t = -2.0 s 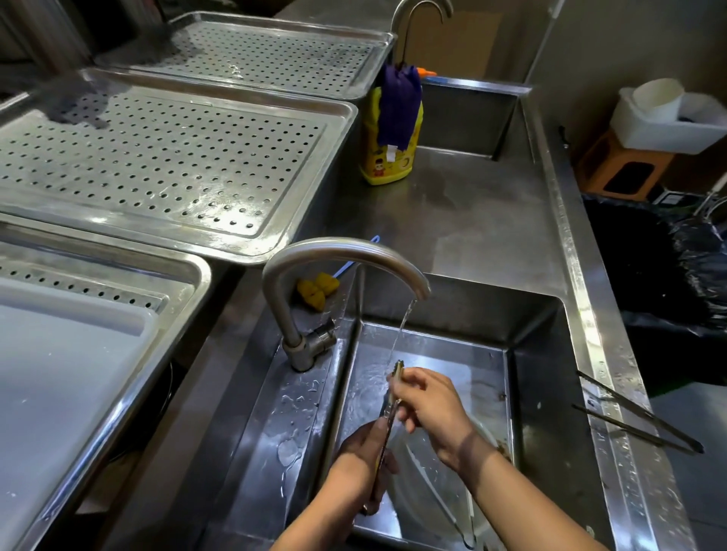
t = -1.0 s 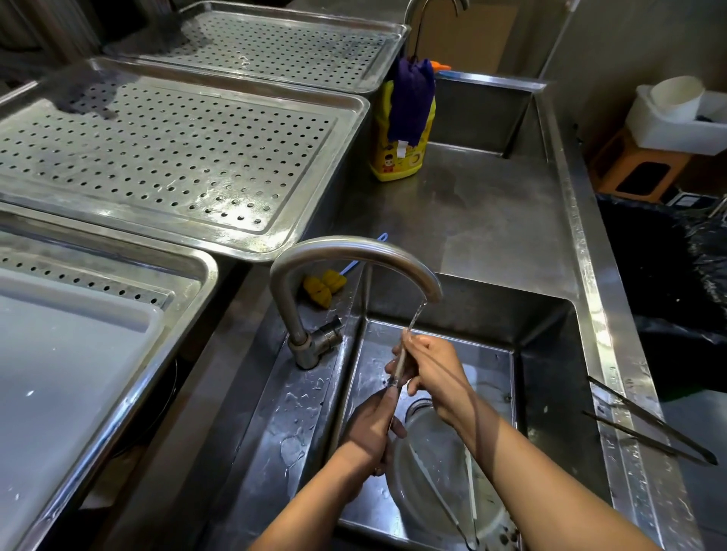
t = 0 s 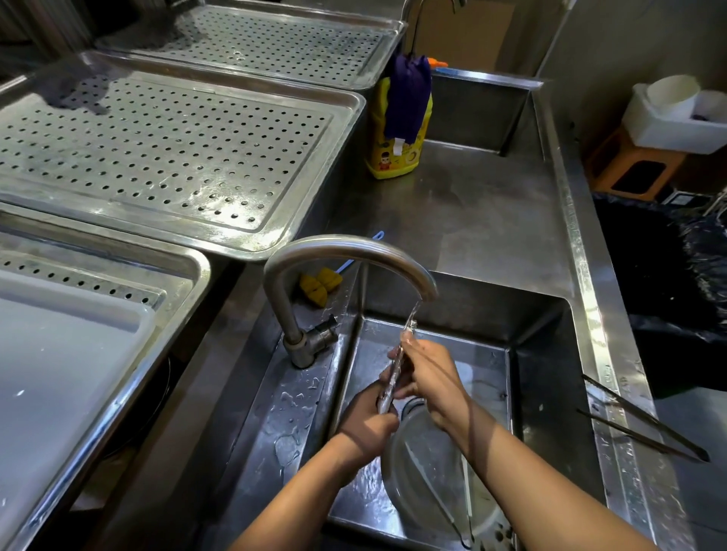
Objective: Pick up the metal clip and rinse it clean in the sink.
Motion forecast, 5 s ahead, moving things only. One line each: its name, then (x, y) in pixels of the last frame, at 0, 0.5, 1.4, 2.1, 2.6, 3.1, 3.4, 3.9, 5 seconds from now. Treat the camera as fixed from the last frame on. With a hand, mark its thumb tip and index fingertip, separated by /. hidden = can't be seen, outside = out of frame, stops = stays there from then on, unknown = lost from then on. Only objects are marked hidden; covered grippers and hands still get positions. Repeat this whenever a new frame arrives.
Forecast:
metal tongs: (392, 381) (395, 399) (415, 399) (425, 394) (418, 383) (414, 373) (419, 369) (422, 379) (421, 388)
left hand: (390, 423)/(413, 401) (407, 397)/(413, 415) (399, 337)/(409, 333) (398, 329)/(409, 336) (391, 324)/(402, 327) (390, 315)/(401, 332) (407, 335)/(408, 335) (392, 315)/(406, 326) (402, 321)/(400, 327)
right hand: (396, 344)/(391, 354) (417, 378)/(418, 382) (409, 389)/(416, 408) (423, 379)/(422, 403) (416, 369)/(409, 390) (415, 353)/(409, 371) (421, 344)/(409, 358) (426, 353)/(413, 369) (424, 367)/(417, 389)

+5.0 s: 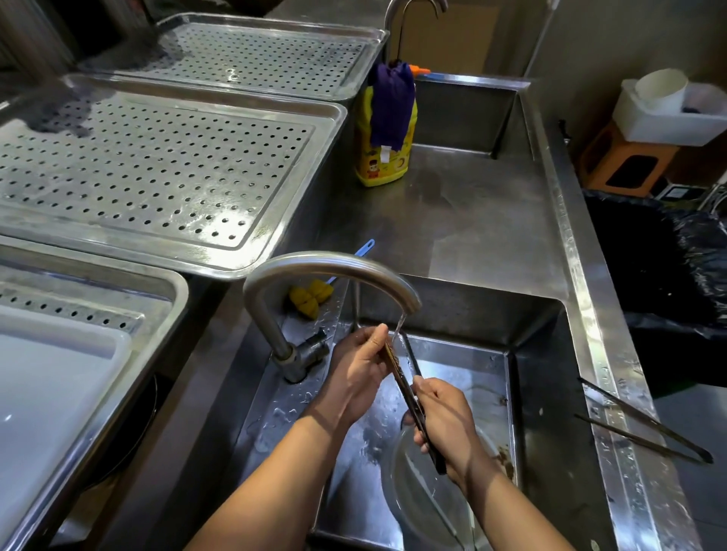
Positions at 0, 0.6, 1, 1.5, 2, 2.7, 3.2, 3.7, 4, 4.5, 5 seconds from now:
metal tongs: (413, 400) (424, 400) (410, 399) (427, 405) (421, 402) (384, 407) (384, 406) (380, 403) (375, 402) (373, 387) (376, 371)
left hand: (391, 332)/(389, 338) (391, 335)/(403, 348) (405, 357)/(378, 322) (404, 351)/(371, 320) (395, 338)/(373, 328) (378, 376)/(378, 395) (376, 361)/(411, 378) (392, 379)/(409, 379) (392, 385)/(408, 390) (389, 369)/(396, 392) (381, 356)/(398, 367)
right hand: (417, 377)/(410, 401) (422, 377)/(410, 394) (399, 391)/(387, 404) (416, 393)/(398, 405) (407, 390)/(394, 402) (387, 385)/(392, 404) (384, 395)/(391, 402) (392, 348)/(392, 340) (383, 355)/(391, 356) (389, 328)/(391, 347) (391, 345)/(384, 341)

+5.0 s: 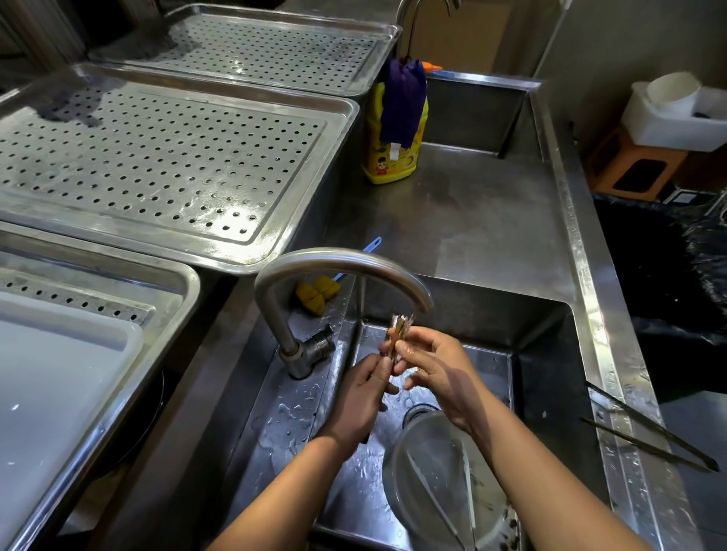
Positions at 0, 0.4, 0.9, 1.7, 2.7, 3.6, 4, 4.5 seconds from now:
metal tongs: (384, 369) (413, 369) (404, 335) (403, 377) (455, 484) (443, 480) stops
left hand: (389, 355)/(405, 366) (401, 332)/(419, 357) (390, 337)/(403, 373) (324, 425)/(331, 414) (313, 421)/(316, 387) (320, 425)/(317, 392) (331, 429)/(319, 400) (329, 421)/(318, 396)
right hand: (399, 344)/(392, 340) (431, 326)/(422, 330) (398, 318)/(387, 325) (399, 357)/(388, 360) (434, 471)/(455, 460) (494, 464)/(492, 451) (626, 445)/(648, 405) (616, 440)/(640, 416)

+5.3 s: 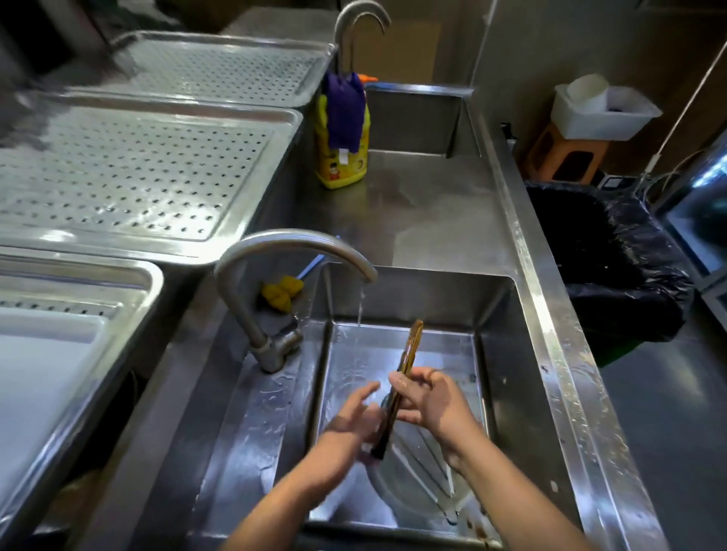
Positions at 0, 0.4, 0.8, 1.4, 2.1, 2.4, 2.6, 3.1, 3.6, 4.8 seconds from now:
metal tongs: (399, 389) (364, 382) (359, 384) (350, 372) (351, 362) (348, 361) (343, 366) (349, 371) (351, 366) (374, 376)
left hand: (382, 409)/(384, 391) (355, 403)/(359, 390) (352, 398)/(353, 382) (346, 381)/(344, 369) (346, 370)/(345, 354) (342, 380)/(340, 361) (343, 385)/(334, 361) (353, 389)/(348, 370) (354, 377)/(355, 366) (369, 337)/(375, 325)
right hand: (388, 380)/(396, 379) (389, 320)/(384, 342) (377, 328)/(371, 345) (355, 322)/(353, 340) (342, 340)/(348, 342) (363, 315)/(355, 321) (355, 323)/(350, 331) (358, 320)/(348, 332) (358, 315)/(348, 323) (369, 352)/(368, 364)

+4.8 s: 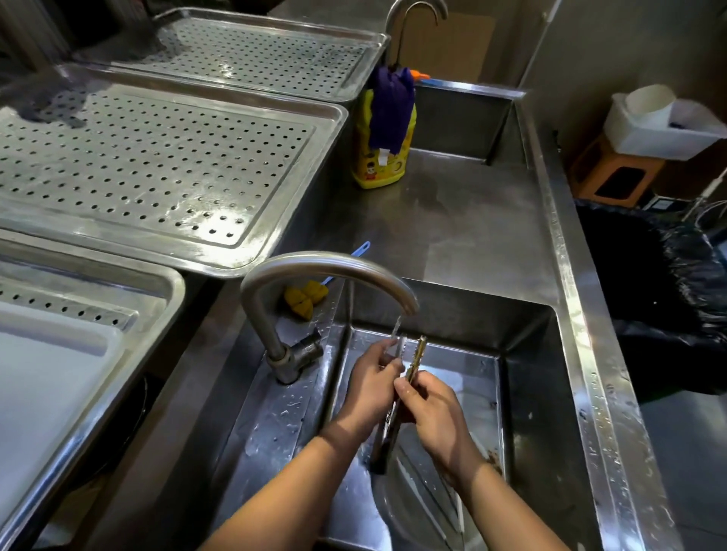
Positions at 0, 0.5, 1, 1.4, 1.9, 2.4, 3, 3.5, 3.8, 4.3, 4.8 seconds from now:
metal tongs: (396, 406) (393, 416) (402, 414) (410, 409) (410, 404) (420, 393) (415, 386) (409, 381) (408, 375) (403, 369) (359, 337)
left hand: (395, 362)/(402, 349) (380, 348)/(394, 359) (391, 349)/(401, 354) (375, 345)/(387, 353) (391, 329)/(403, 351) (399, 339)/(404, 345) (386, 344)/(401, 347) (376, 338)/(388, 334) (369, 323)/(380, 332) (365, 327)/(373, 319) (336, 331)/(338, 325)
right hand: (395, 382)/(393, 394) (387, 388)/(398, 409) (390, 383)/(396, 402) (395, 380)/(395, 390) (396, 383)/(390, 384) (413, 378)/(402, 385) (418, 379)/(402, 384) (413, 363)/(397, 379) (415, 358)/(403, 377) (407, 336)/(395, 363) (367, 303)/(362, 351)

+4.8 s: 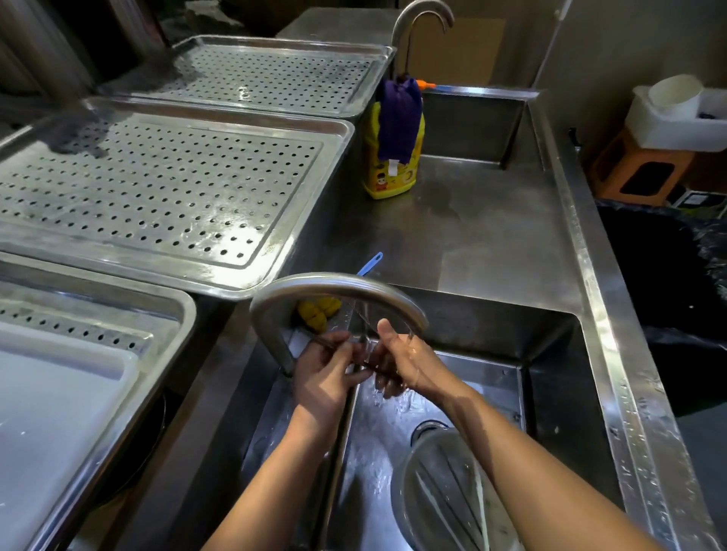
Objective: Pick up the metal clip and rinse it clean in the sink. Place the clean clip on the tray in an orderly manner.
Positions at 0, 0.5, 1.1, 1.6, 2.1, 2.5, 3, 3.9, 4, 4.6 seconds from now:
metal tongs: (369, 354) (398, 364) (376, 372) (377, 349) (420, 428) (466, 502) (463, 497) (455, 507) stops
left hand: (347, 348)/(349, 341) (392, 357)/(393, 347) (359, 361)/(371, 369) (330, 432)/(334, 407) (316, 460)/(320, 411) stops
right hand: (377, 318)/(375, 367) (418, 358)/(398, 368) (382, 380)/(372, 377) (379, 335)/(362, 351) (416, 440)/(410, 437) (451, 509)/(471, 520) (465, 512)/(465, 494) (335, 357)/(333, 365) (333, 360)/(328, 365) (331, 362)/(324, 349)

